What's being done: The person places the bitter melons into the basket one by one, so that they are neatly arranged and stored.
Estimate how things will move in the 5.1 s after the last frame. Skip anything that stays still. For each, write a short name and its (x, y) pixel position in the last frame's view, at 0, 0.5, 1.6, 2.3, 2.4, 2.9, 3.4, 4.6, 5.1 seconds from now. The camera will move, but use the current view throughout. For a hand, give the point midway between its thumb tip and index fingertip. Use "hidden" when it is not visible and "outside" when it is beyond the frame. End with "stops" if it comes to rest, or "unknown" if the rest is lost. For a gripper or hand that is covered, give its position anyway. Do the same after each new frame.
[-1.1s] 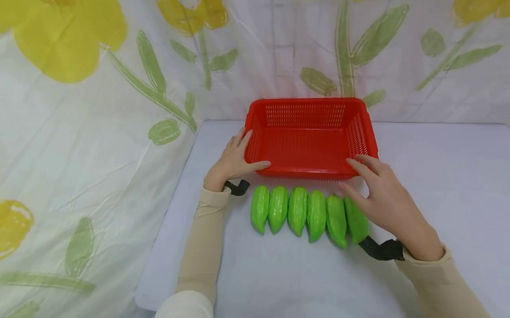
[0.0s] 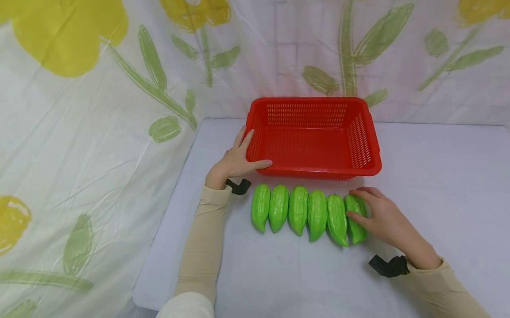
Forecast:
green bitter melon: (356, 218) (358, 217) (343, 157) (304, 128) (299, 128) (280, 131) (273, 140) (267, 141) (267, 140)
right hand: (346, 204) (348, 203) (333, 144) (293, 116) (288, 116) (270, 120) (264, 131) (260, 133) (263, 121)

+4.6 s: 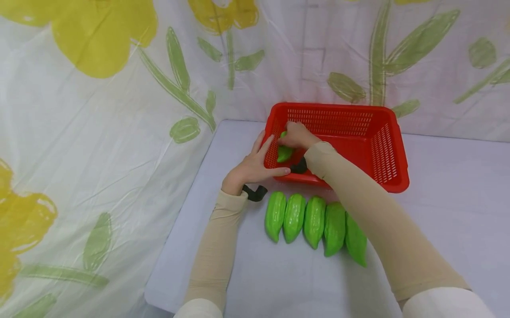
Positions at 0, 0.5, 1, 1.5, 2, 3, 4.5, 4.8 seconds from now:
right hand: (278, 138) (282, 127) (293, 121) (314, 128) (333, 147) (360, 193) (346, 219) (345, 219)

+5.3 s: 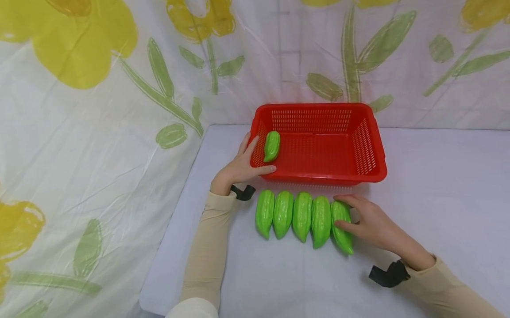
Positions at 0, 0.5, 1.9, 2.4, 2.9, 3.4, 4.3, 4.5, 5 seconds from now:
green bitter melon: (342, 226) (348, 218) (328, 148) (307, 143) (291, 142) (286, 146) stops
right hand: (331, 212) (335, 202) (319, 133) (298, 131) (283, 132) (278, 138) (279, 136) (281, 133) (287, 123)

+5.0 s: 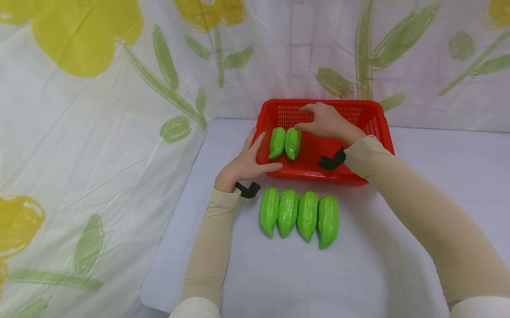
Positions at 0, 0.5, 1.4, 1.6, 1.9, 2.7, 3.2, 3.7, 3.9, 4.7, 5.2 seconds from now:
green bitter melon: (328, 221) (328, 221) (328, 221) (328, 221) (328, 221) (328, 221) (328, 221) (326, 222) (326, 222) (330, 220) (331, 208)
right hand: (295, 119) (311, 120) (326, 144) (327, 151) (327, 166) (324, 198) (324, 206) (317, 211) (317, 211) (319, 208) (320, 200)

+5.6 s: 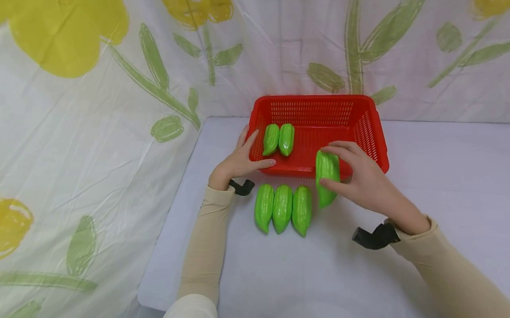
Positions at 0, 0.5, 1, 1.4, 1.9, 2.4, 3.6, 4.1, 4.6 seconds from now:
green bitter melon: (328, 178) (322, 155) (313, 139) (308, 133) (302, 131) (303, 139) stops
right hand: (317, 168) (312, 145) (304, 129) (299, 124) (292, 122) (292, 131) (292, 130) (302, 117) (308, 115)

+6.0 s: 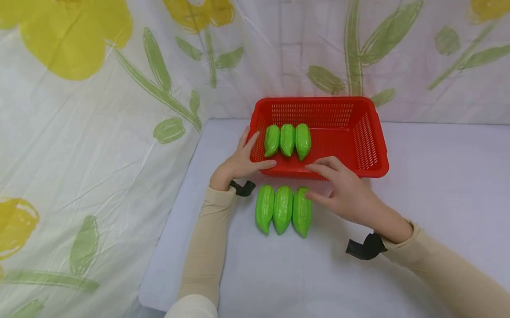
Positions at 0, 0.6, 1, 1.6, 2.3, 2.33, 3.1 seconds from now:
green bitter melon: (302, 212) (302, 212) (302, 212) (304, 212) (306, 212) (306, 211) (317, 179)
right hand: (302, 183) (295, 205) (292, 207) (292, 208) (294, 210) (295, 210) (306, 177)

